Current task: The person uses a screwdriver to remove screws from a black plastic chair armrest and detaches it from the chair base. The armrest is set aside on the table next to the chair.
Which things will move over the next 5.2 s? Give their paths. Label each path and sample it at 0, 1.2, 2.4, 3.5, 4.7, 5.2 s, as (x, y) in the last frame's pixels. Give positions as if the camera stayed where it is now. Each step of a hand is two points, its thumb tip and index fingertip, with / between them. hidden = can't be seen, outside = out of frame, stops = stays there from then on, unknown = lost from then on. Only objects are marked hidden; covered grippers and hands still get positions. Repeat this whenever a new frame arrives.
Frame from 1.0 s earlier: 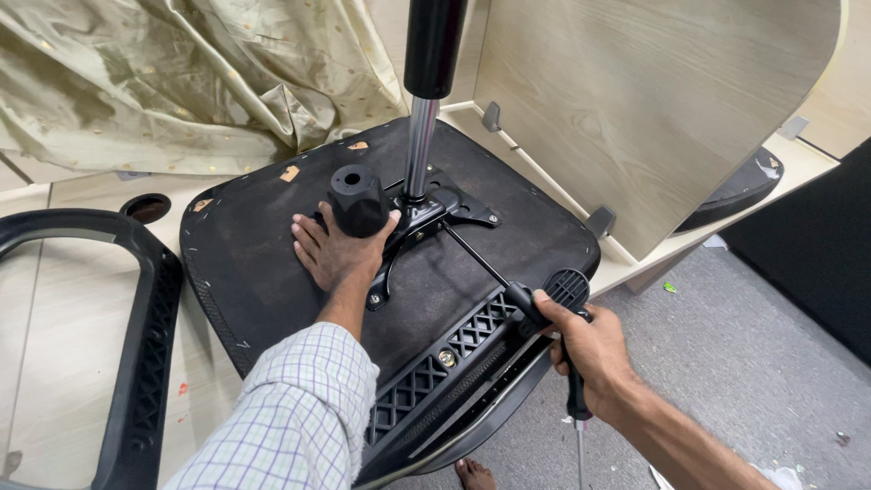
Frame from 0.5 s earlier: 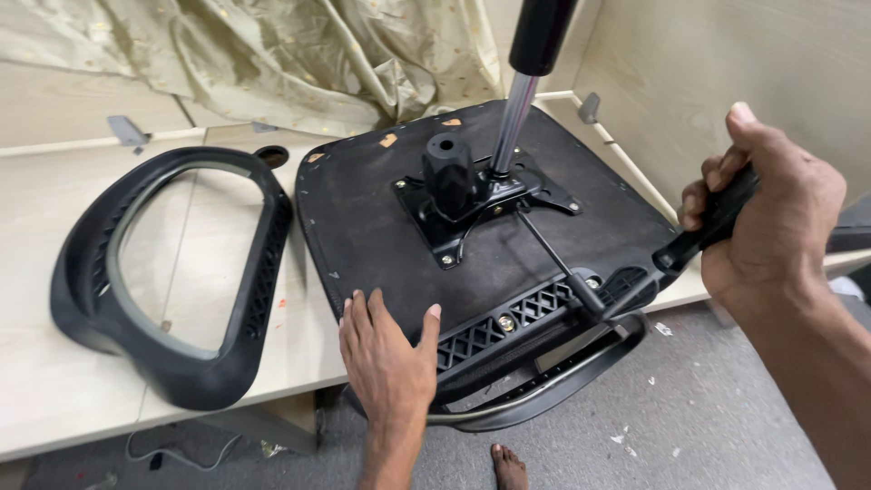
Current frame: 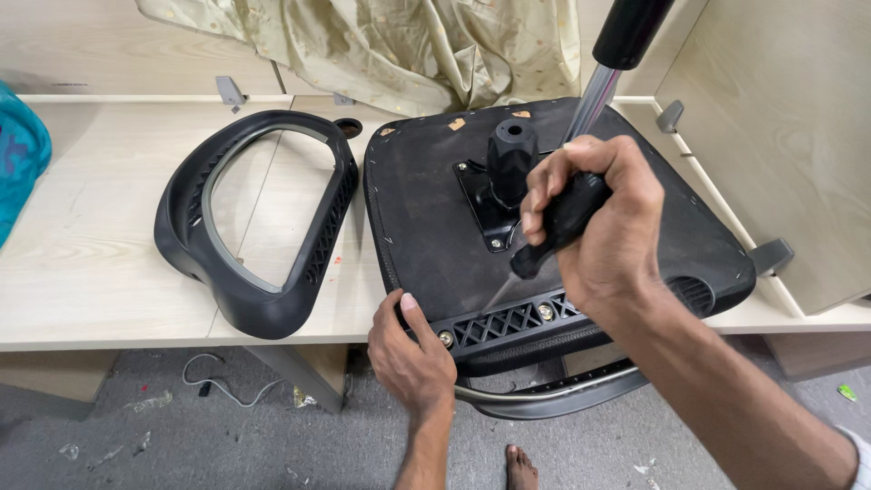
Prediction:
black-handled screwdriver: (539, 250) (417, 245) (403, 232) (428, 230) (419, 226) (416, 227)
left hand: (407, 298)/(401, 295) (383, 284)/(385, 276) (437, 282)/(418, 268) (437, 276)/(428, 280) (442, 294)/(424, 278) (439, 295)/(426, 284)
right hand: (590, 148)/(567, 185) (417, 161)/(417, 204) (374, 179)/(375, 203) (388, 214)/(408, 172) (407, 214)/(391, 146) (385, 207)/(392, 152)

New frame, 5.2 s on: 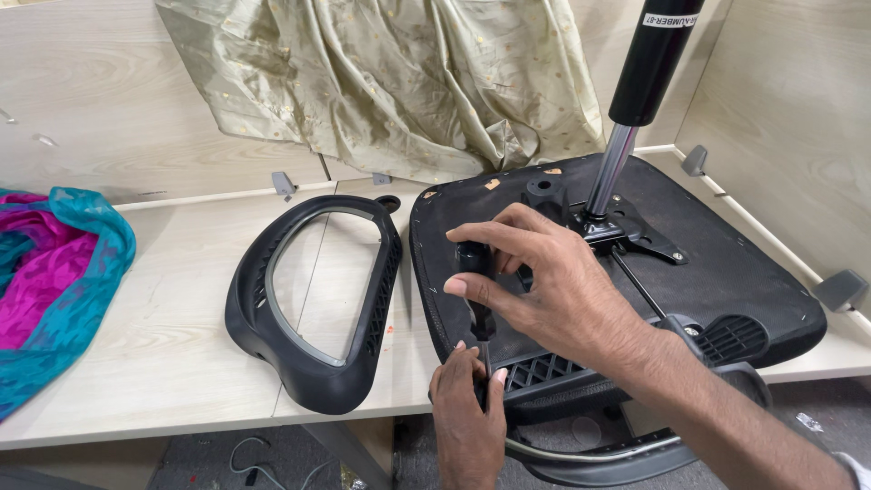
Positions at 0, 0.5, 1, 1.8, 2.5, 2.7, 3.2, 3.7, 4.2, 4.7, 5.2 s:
black-handled screwdriver: (480, 313) (482, 322) (480, 321) (470, 319) (474, 324) (475, 328) (472, 332) (469, 335) (486, 332) (479, 330) (471, 324)
left hand: (502, 374)/(485, 363) (501, 379)/(482, 360) (502, 379)/(482, 356) (507, 375)/(490, 372) (513, 359)/(497, 371) (503, 355)/(490, 364) (500, 361)/(490, 374) (504, 362)/(491, 375) (506, 361)/(491, 368) (497, 363)/(483, 359) (501, 369)/(482, 360)
right hand: (449, 297)/(449, 241) (447, 301)/(442, 263) (465, 298)/(444, 257) (447, 292)/(436, 238) (442, 295)/(445, 252) (437, 305)/(437, 257) (460, 298)/(440, 268) (453, 304)/(443, 270) (442, 304)/(449, 264) (453, 292)/(459, 253) (434, 306)/(445, 276)

